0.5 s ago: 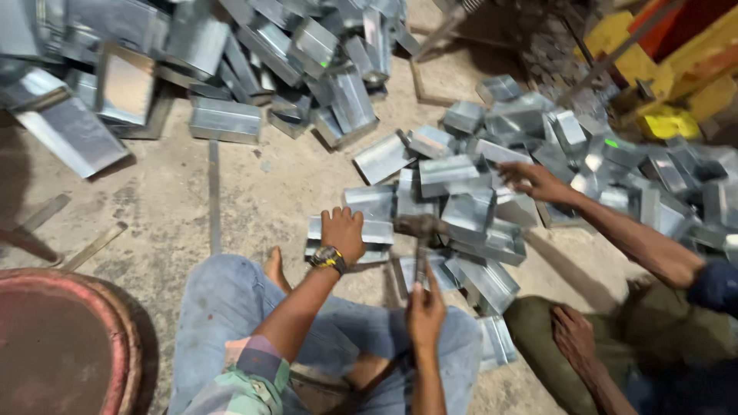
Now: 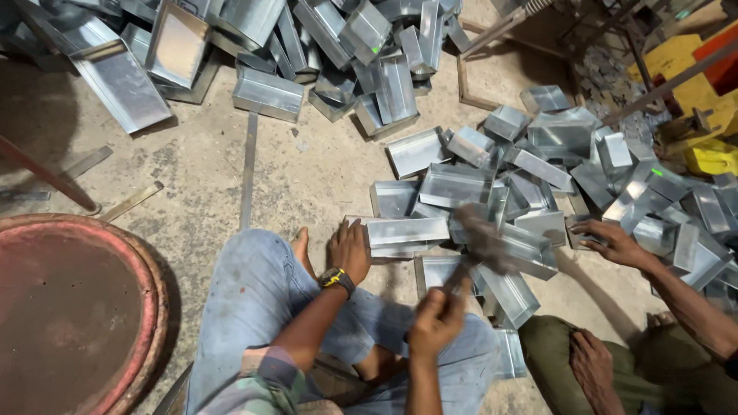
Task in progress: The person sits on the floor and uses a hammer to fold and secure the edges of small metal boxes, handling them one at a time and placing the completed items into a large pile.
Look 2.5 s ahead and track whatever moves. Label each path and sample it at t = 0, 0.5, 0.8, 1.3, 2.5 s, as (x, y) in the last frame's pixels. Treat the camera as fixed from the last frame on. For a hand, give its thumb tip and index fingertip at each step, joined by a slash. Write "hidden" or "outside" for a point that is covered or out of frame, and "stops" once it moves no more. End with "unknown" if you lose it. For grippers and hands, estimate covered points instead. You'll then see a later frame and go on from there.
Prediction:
hammer: (473, 256) (417, 248) (431, 250) (487, 256) (495, 251)
small rectangular metal box: (399, 234) (399, 233) (393, 233) (378, 235) (374, 228)
left hand: (364, 244)/(359, 222) (369, 246)/(361, 220) (368, 246)/(359, 221) (386, 228)/(389, 220) (381, 236)/(386, 222)
right hand: (437, 290)/(466, 274) (403, 291)/(423, 266) (412, 293)/(434, 271) (458, 312)/(487, 286) (462, 284)/(484, 268)

